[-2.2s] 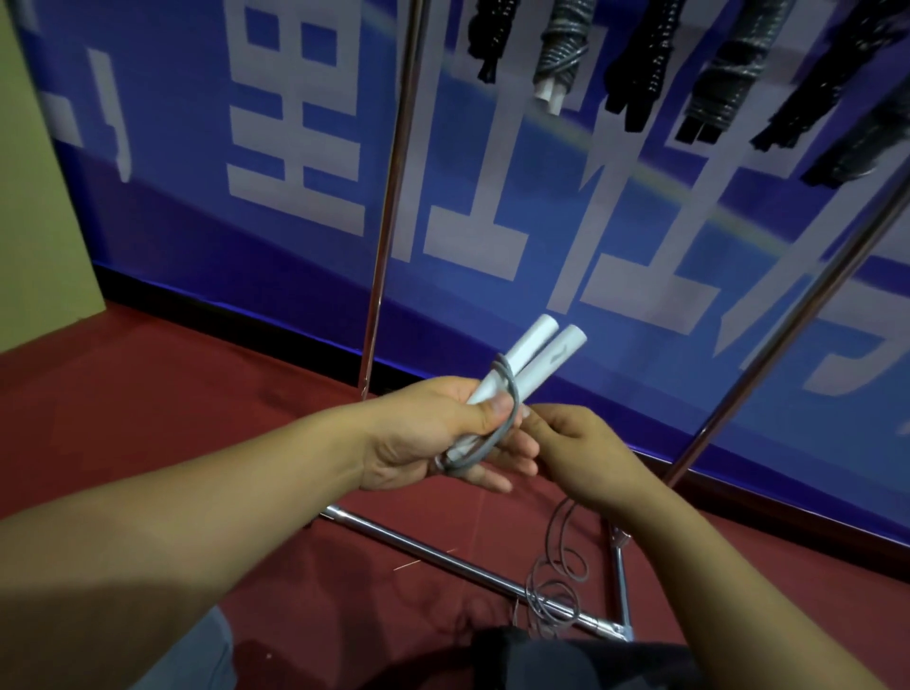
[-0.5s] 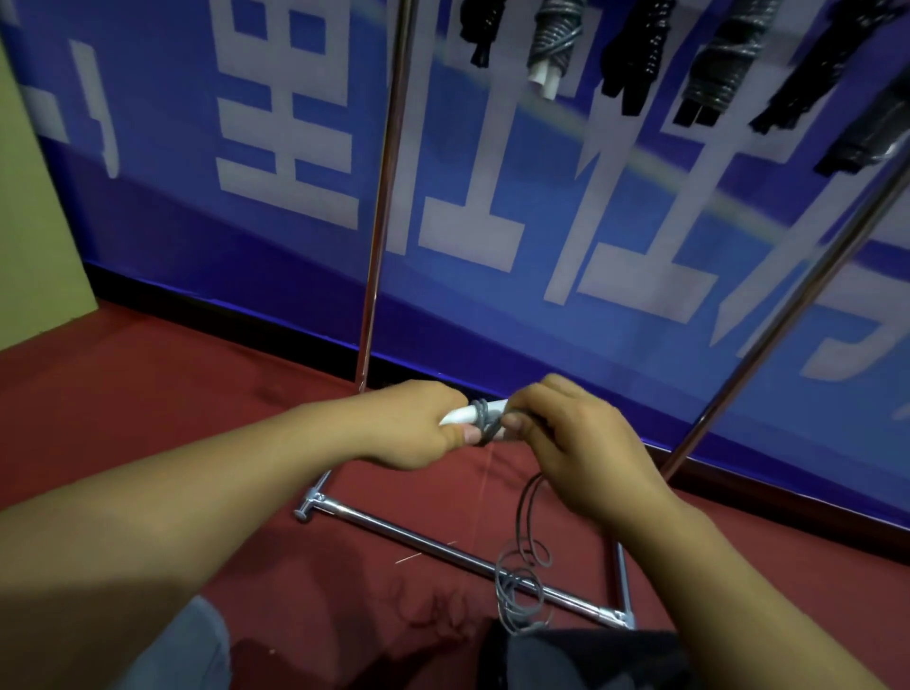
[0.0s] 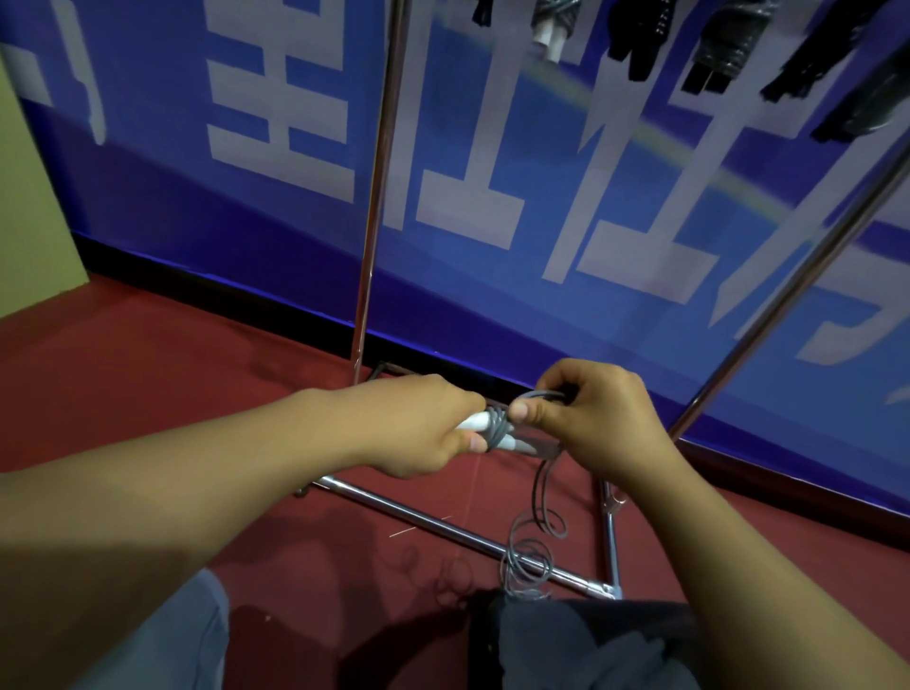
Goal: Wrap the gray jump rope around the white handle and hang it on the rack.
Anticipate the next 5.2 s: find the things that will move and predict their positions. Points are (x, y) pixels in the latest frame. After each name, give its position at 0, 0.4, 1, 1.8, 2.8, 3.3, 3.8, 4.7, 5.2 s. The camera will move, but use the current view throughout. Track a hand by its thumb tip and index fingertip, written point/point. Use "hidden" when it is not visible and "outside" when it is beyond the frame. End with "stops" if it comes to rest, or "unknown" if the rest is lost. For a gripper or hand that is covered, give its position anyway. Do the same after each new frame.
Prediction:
gray jump rope with white handles: (493, 428) (488, 450) (536, 372) (478, 312) (495, 404) (488, 415) (487, 418) (528, 337) (465, 269)
left hand: (488, 440)/(465, 435) (479, 460)/(462, 441) (525, 386)/(512, 403) (475, 320)/(480, 346) (486, 409)/(463, 430) (491, 419)/(467, 440) (484, 427)/(451, 431) (522, 351)/(522, 374) (460, 278)/(479, 307)
right hand: (504, 405)/(541, 409) (488, 431)/(516, 421) (526, 387)/(513, 401) (523, 356)/(532, 385) (507, 380)/(527, 396) (494, 382)/(509, 410) (490, 374)/(508, 393) (514, 373)/(510, 392) (542, 336)/(546, 344)

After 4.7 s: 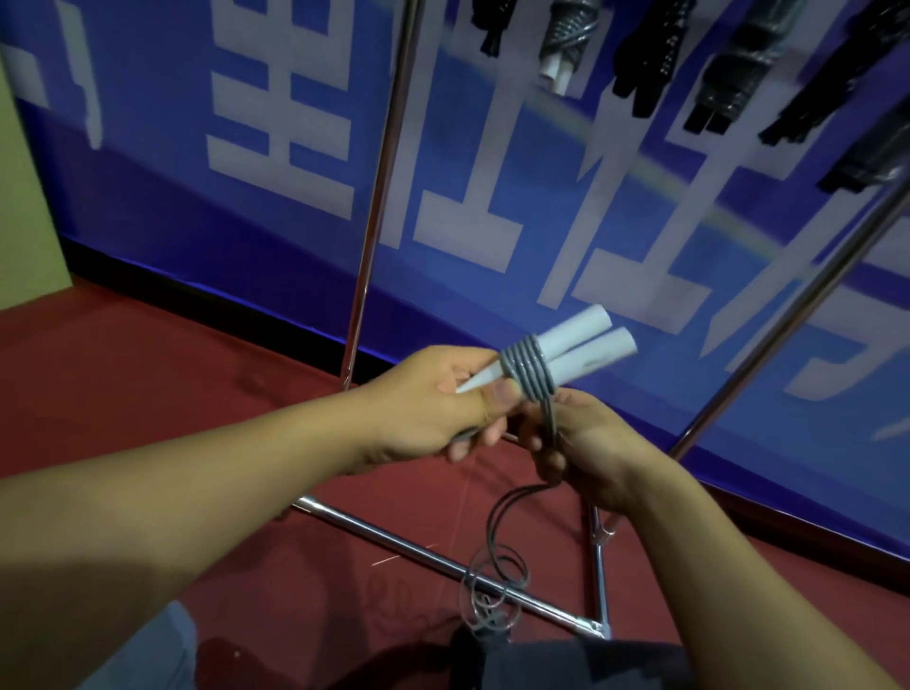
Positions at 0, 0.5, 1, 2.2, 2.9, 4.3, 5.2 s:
gray jump rope with white handles: (529, 367) (466, 295) (446, 322) (464, 423) (496, 461) (537, 440) (491, 324)
left hand: (525, 384)/(523, 407) (461, 304)/(480, 334) (442, 329)/(445, 353) (455, 427)/(429, 443) (485, 463)/(460, 481) (468, 433)/(491, 415) (485, 343)/(462, 373)
right hand: (512, 402)/(508, 422) (542, 366)/(546, 375) (530, 394)/(517, 413) (501, 414)/(508, 428) (524, 383)/(540, 415) (536, 389)/(547, 400) (555, 335)/(533, 377)

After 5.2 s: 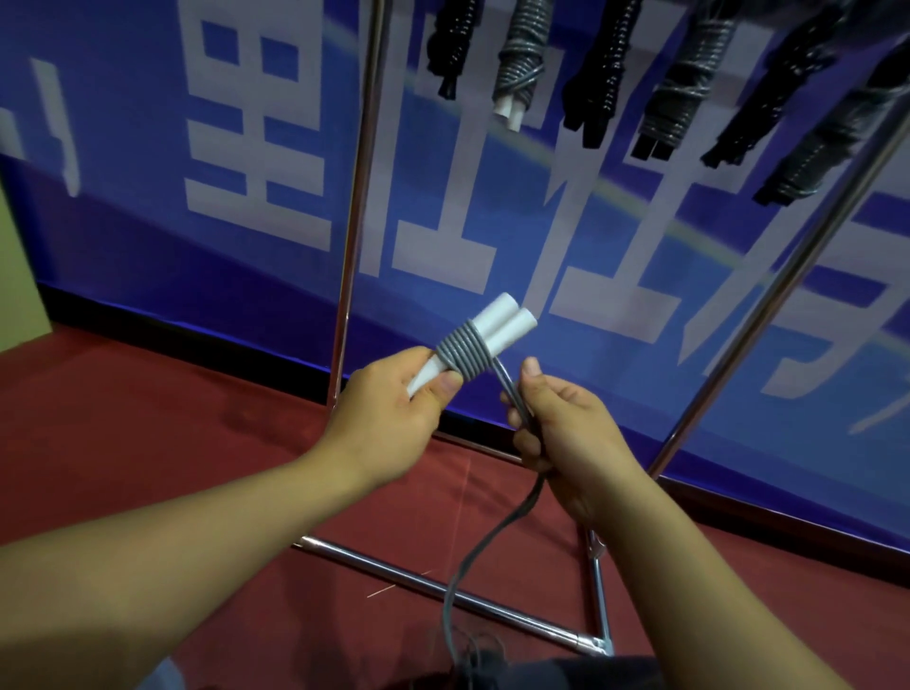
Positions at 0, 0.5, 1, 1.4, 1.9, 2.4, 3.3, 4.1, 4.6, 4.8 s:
gray jump rope with white handles: (461, 351) (417, 337) (420, 347) (445, 418) (475, 477) (488, 497) (518, 472) (457, 351) (425, 328) (426, 333)
left hand: (455, 371)/(435, 400) (407, 347)/(411, 380) (411, 356)/(397, 388) (437, 428)/(409, 436) (460, 485)/(425, 494) (473, 501)/(449, 484) (481, 487)/(474, 464) (438, 368)/(419, 401) (411, 343)/(401, 375) (411, 346)/(399, 378)
right hand: (523, 358)/(505, 399) (503, 402)/(501, 416) (512, 394)/(511, 436) (507, 413)/(492, 443) (514, 407)/(497, 429) (510, 430)/(507, 461) (499, 482)/(493, 480) (518, 380)/(507, 412) (509, 394)/(511, 411) (507, 398)/(505, 427)

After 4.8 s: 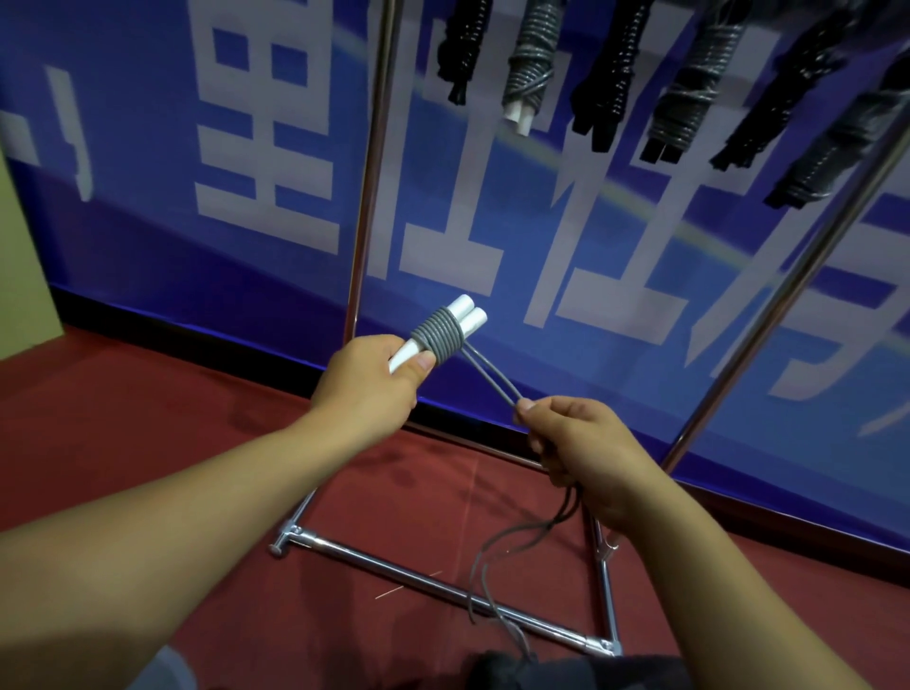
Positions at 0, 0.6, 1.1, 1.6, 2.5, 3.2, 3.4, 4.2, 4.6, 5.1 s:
gray jump rope with white handles: (438, 336) (467, 379) (474, 429) (482, 447) (496, 479) (490, 381) (475, 365) (453, 348) (444, 344) (448, 369)
left hand: (423, 348)/(411, 380) (451, 391)/(423, 398) (455, 436)/(427, 449) (463, 450)/(432, 459) (466, 481)/(446, 465) (461, 396)/(455, 389) (449, 381)/(432, 387) (432, 359)/(412, 376) (424, 355)/(404, 373) (428, 377)/(407, 394)
right hand: (518, 400)/(516, 429) (517, 408)/(529, 444) (516, 414)/(524, 438) (515, 399)/(522, 431) (502, 435)/(518, 451) (520, 427)/(502, 435) (524, 402)/(506, 427) (519, 405)/(523, 426) (519, 401)/(515, 436) (494, 411)/(512, 450)

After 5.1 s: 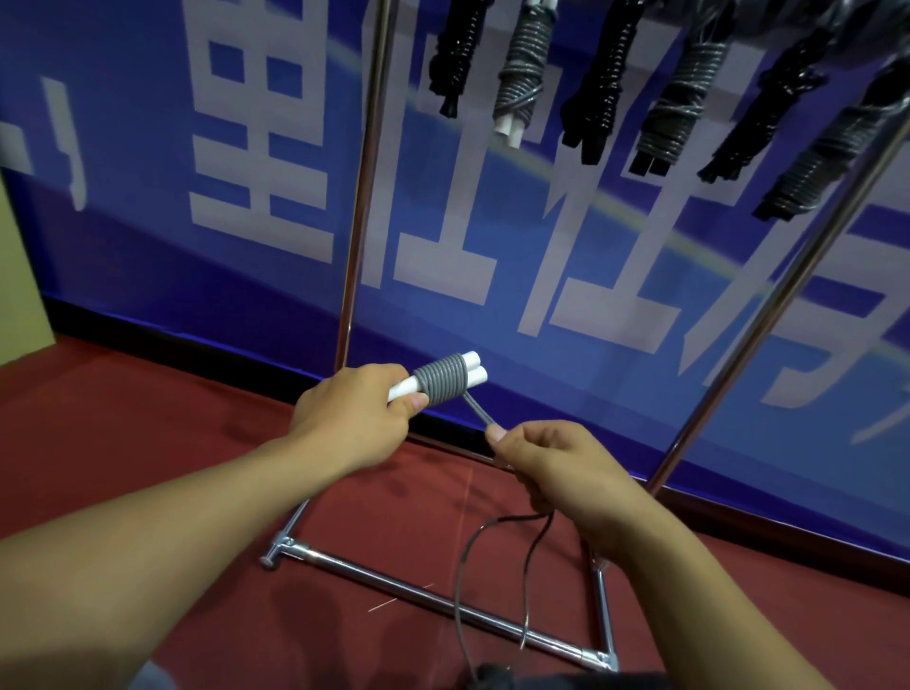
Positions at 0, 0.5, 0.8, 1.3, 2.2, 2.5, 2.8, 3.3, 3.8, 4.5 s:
gray jump rope with white handles: (439, 380) (467, 459) (487, 495) (487, 497) (519, 442) (510, 398) (484, 350) (440, 322) (447, 325) (434, 330)
left hand: (420, 388)/(398, 405) (445, 461)/(417, 475) (460, 495)/(433, 500) (461, 497)/(435, 506) (496, 445)/(469, 480) (479, 406)/(482, 443) (458, 366)/(470, 395) (422, 336)/(438, 368) (426, 340)/(442, 370) (415, 342)/(421, 369)
right hand: (484, 423)/(503, 462) (508, 418)/(534, 454) (514, 433)/(533, 469) (504, 427)/(524, 466) (499, 413)/(496, 453) (493, 432)/(476, 449) (490, 394)/(472, 435) (497, 409)/(503, 416) (513, 419)/(502, 433) (474, 413)/(470, 452)

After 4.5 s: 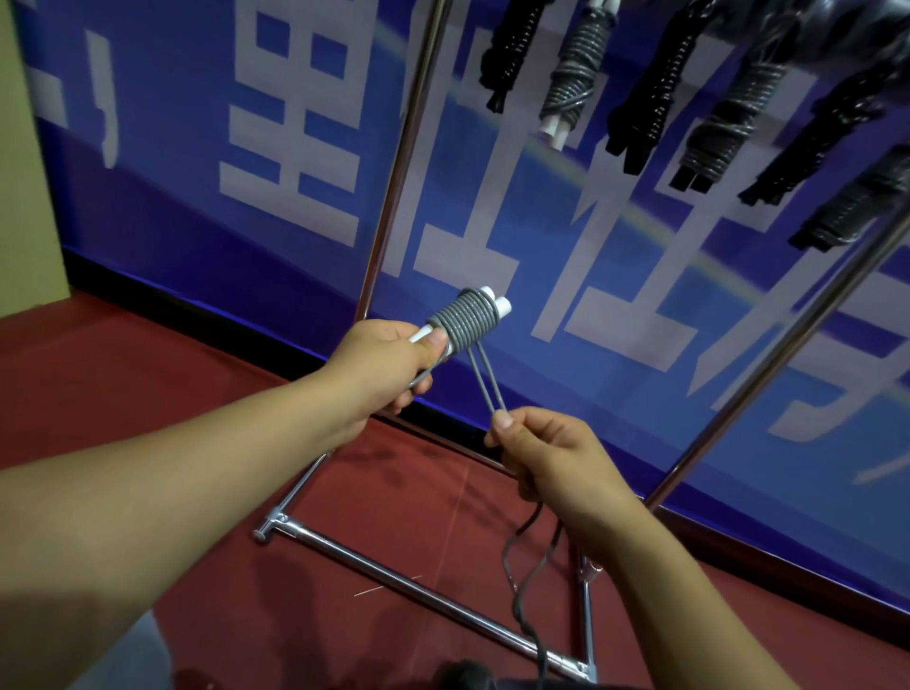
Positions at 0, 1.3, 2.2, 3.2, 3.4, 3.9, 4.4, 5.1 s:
gray jump rope with white handles: (462, 322) (461, 345) (476, 415) (486, 507) (500, 515) (545, 429) (512, 352) (480, 356)
left hand: (440, 332)/(443, 359) (437, 348)/(419, 364) (453, 416)/(438, 430) (459, 502)/(437, 495) (468, 511)/(454, 502) (518, 430)/(501, 461) (485, 365)/(489, 397) (459, 360)/(457, 389)
right hand: (495, 409)/(486, 446) (506, 434)/(497, 462) (474, 455)/(494, 479) (478, 452)/(512, 458) (487, 449)/(510, 456) (520, 454)/(531, 451) (510, 399)/(496, 415) (487, 434)/(472, 437)

